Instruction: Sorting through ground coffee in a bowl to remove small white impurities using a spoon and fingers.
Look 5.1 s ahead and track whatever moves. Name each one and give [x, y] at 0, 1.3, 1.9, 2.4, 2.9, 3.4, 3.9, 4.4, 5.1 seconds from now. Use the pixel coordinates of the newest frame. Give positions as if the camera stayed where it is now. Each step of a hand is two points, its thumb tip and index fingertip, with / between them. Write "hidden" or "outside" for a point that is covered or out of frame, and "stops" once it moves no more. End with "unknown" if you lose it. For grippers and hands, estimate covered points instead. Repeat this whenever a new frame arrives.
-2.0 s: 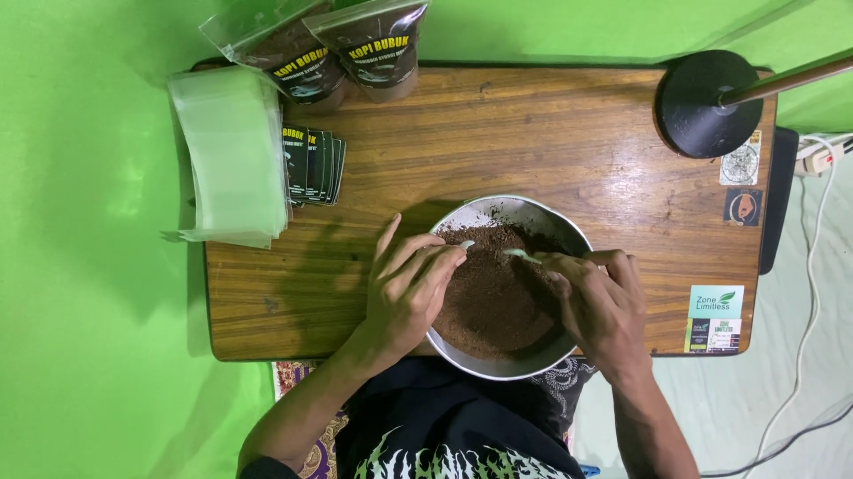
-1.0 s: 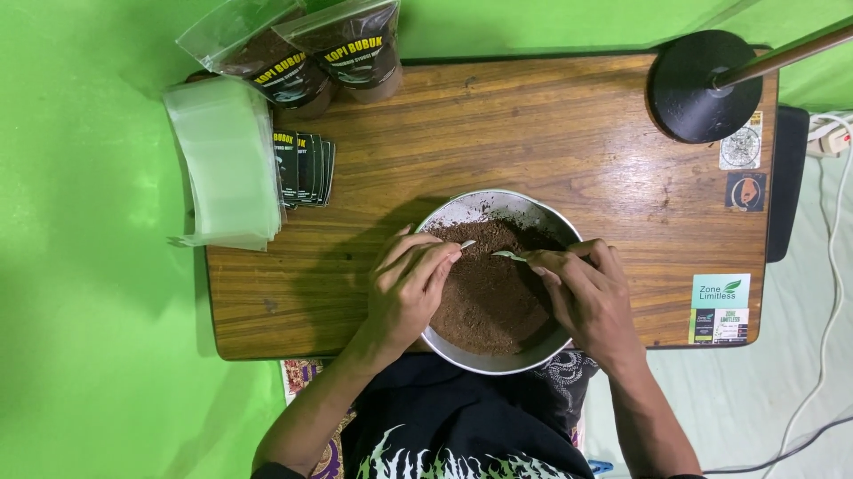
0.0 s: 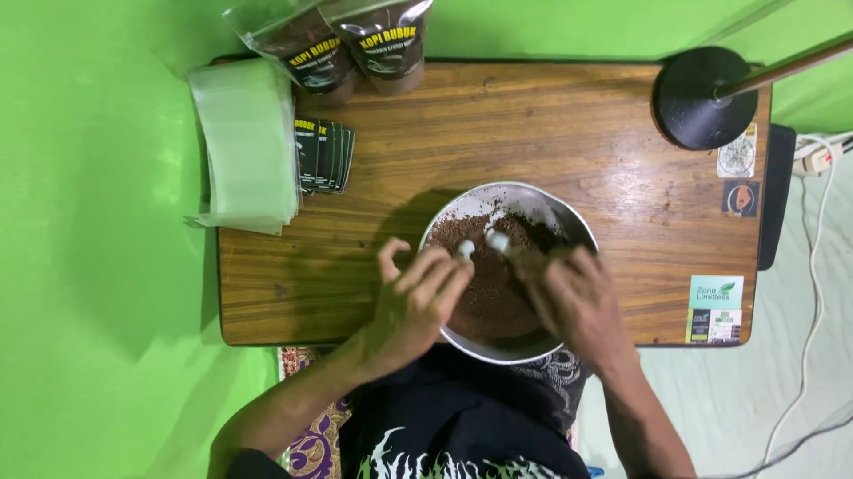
small pale green plastic spoon: [465, 251] [451, 259] [456, 290] [466, 275] [485, 276] [485, 286] [486, 282] [487, 289] [478, 264]
small pale green plastic spoon: [503, 245] [528, 276] [484, 276] [523, 289] [517, 270] [506, 271] [541, 270] [533, 260] [524, 279]
left hand: [460, 267]/[469, 267] [437, 256]/[440, 253] [446, 309]/[454, 307] [450, 294]/[458, 288] [476, 284]/[485, 280] [470, 299]/[479, 299] [475, 286]/[486, 284] [474, 294]/[483, 297] [462, 275]/[471, 268]
right hand: [526, 275]/[539, 278] [548, 295]/[547, 288] [512, 307]/[518, 311] [545, 312]/[550, 303] [547, 288]/[541, 283] [536, 297]/[534, 304] [573, 283]/[569, 276] [551, 279]/[555, 272] [543, 301]/[547, 292]

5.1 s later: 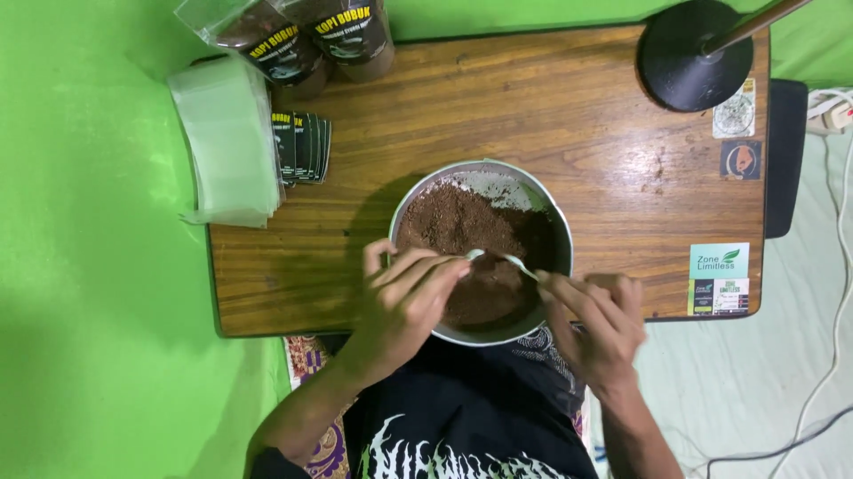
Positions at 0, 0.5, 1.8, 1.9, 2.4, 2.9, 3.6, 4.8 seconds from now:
small pale green plastic spoon: [472, 255] [467, 284] [482, 301] hidden hidden hidden hidden hidden
small pale green plastic spoon: [524, 267] [522, 284] [514, 288] [530, 272] [532, 272] [539, 275] [484, 325] [531, 283]
left hand: [456, 268]/[463, 260] [456, 284]/[460, 283] [469, 302]/[473, 305] [480, 325]/[487, 318] [481, 328]/[485, 324] [479, 330]/[484, 327] [451, 294]/[463, 285] [470, 315]/[478, 308]
right hand: [545, 289]/[547, 280] [557, 297]/[554, 290] [542, 301]/[542, 299] [558, 291]/[558, 277] [555, 291]/[557, 273] [567, 292]/[565, 276] [501, 337]/[507, 342] [560, 291]/[563, 282]

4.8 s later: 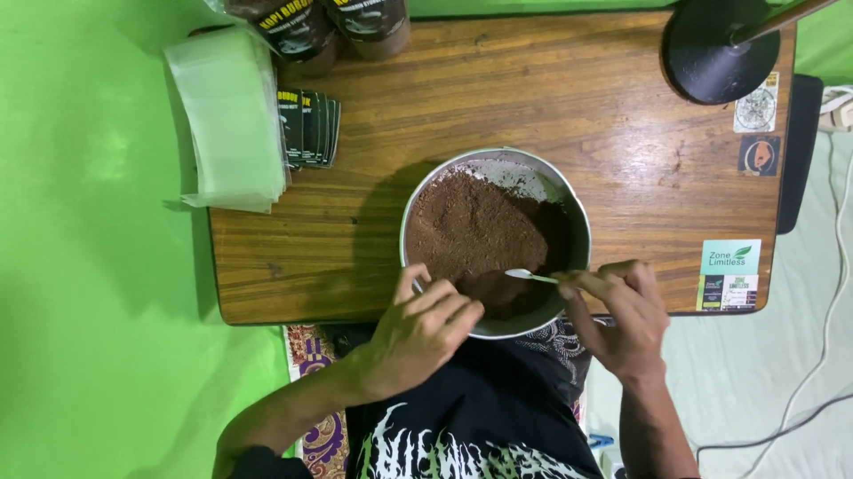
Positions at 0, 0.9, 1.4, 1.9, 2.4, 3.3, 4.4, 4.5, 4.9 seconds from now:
small pale green plastic spoon: hidden hidden hidden [457, 285] [458, 278] [460, 263] [489, 296] [499, 272] [522, 274]
small pale green plastic spoon: [533, 277] [559, 271] [538, 279] [497, 291] [466, 300] [476, 310] [546, 265] [539, 293] [554, 285]
left hand: [471, 308]/[480, 302] [506, 296]/[507, 297] [488, 293]/[489, 295] [449, 277]/[455, 274] [439, 261]/[454, 251] [447, 270]/[451, 267] [486, 288]/[485, 285] [486, 281]/[489, 277] [508, 283]/[512, 275]
right hand: [563, 286]/[567, 277] [591, 279]/[587, 272] [572, 291]/[566, 286] [528, 298]/[526, 298] [486, 310]/[484, 302] [504, 314]/[504, 313] [576, 272]/[580, 260] [572, 298]/[572, 293] [577, 296]/[581, 283]

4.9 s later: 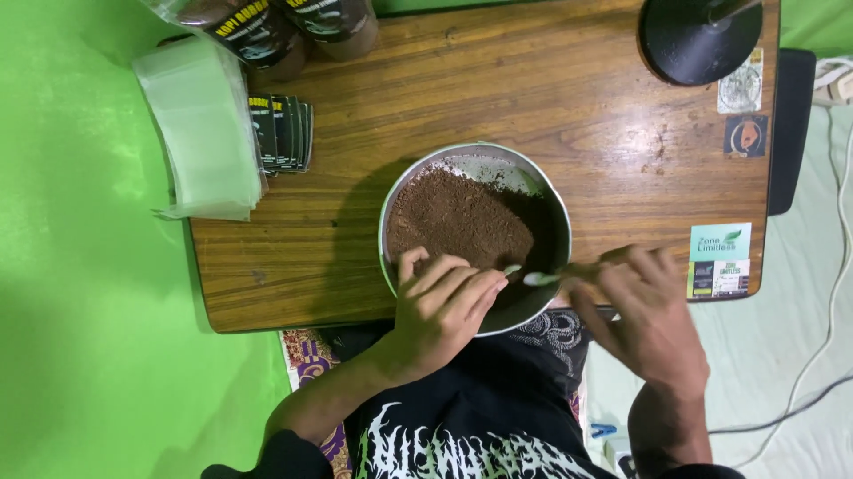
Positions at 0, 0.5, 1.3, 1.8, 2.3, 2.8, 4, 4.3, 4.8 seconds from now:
small pale green plastic spoon: [509, 270] [503, 265] [443, 298] [447, 289] [452, 280] [457, 269] [480, 277] [483, 292] [505, 284]
small pale green plastic spoon: [544, 279] [530, 281] [489, 274] [466, 292] [448, 303] [463, 300] [519, 285] [531, 256] [546, 247]
left hand: [496, 280]/[499, 272] [494, 273]/[494, 270] [432, 288]/[436, 286] [425, 267]/[433, 264] [416, 257]/[421, 256] [445, 273]/[444, 270] [472, 273]/[468, 272] [487, 283]/[477, 285] [501, 276]/[498, 276]
right hand: [568, 290]/[571, 276] [553, 286]/[552, 280] [522, 281]/[520, 274] [494, 305]/[495, 296] [474, 304]/[485, 321] [491, 301]/[499, 305] [551, 282]/[557, 287] [555, 253]/[556, 248] [576, 247]/[571, 249]

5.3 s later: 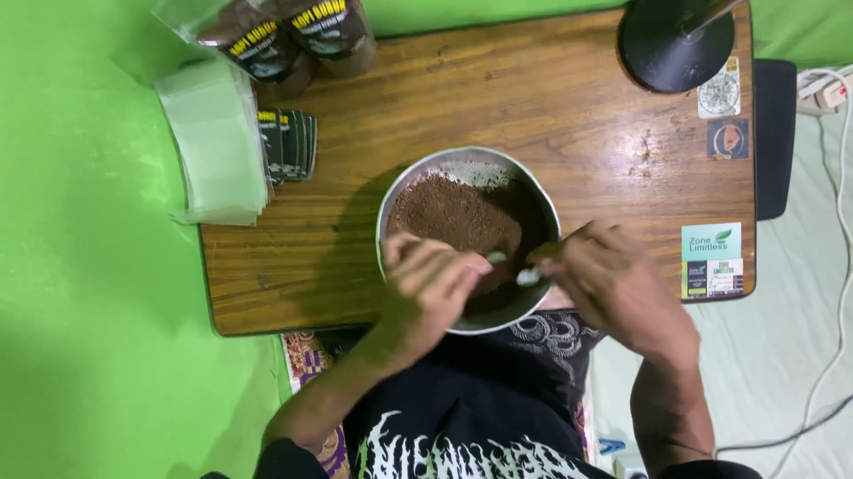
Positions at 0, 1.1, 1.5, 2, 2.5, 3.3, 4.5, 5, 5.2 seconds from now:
small pale green plastic spoon: [493, 258] [464, 290] [453, 301] [469, 299] [481, 275] [496, 275] [455, 256] [468, 277] [473, 284]
small pale green plastic spoon: [532, 275] [497, 266] [495, 270] [509, 271] [514, 290] [551, 236] [500, 250] [519, 251] [506, 255]
left hand: [478, 264]/[478, 266] [437, 285]/[434, 287] [448, 293]/[444, 292] [462, 287]/[453, 289] [475, 280]/[468, 282] [492, 276]/[487, 278] [448, 267]/[444, 264] [472, 268]/[477, 264] [467, 280]/[474, 269]
right hand: [554, 266]/[560, 275] [519, 271]/[521, 259] [521, 272]/[520, 264] [536, 274]/[533, 264] [543, 289]/[543, 292] [588, 242]/[583, 232] [517, 265]/[511, 262] [551, 270]/[540, 263] [525, 273]/[514, 264]

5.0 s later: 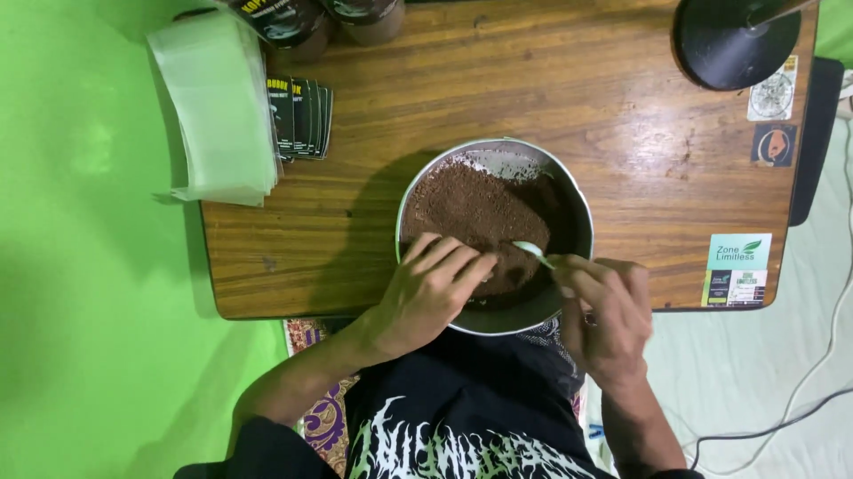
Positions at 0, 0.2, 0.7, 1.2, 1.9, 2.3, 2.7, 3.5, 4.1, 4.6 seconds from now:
small pale green plastic spoon: [479, 275] [482, 282] [462, 251] [455, 244] [473, 252] [496, 252] [499, 252] [506, 251] [457, 246] [449, 237]
small pale green plastic spoon: [537, 254] [522, 257] [514, 252] [490, 254] [499, 247] [521, 248] [549, 254] [538, 252] [510, 259] [481, 244]
left hand: [483, 265]/[488, 262] [476, 276]/[485, 267] [463, 266]/[470, 265] [454, 250]/[464, 258] [467, 254]/[476, 261] [496, 260]/[501, 266] [504, 255]/[513, 260] [505, 267]/[511, 268] [447, 258]/[455, 257] [447, 248]/[452, 250]
right hand: [569, 277]/[559, 270] [541, 278]/[530, 268] [535, 272]/[528, 264] [511, 275]/[507, 270] [519, 271]/[511, 266] [543, 264]/[531, 261] [565, 279]/[556, 273] [560, 272]/[546, 269] [540, 285]/[531, 282] [499, 261]/[498, 262]

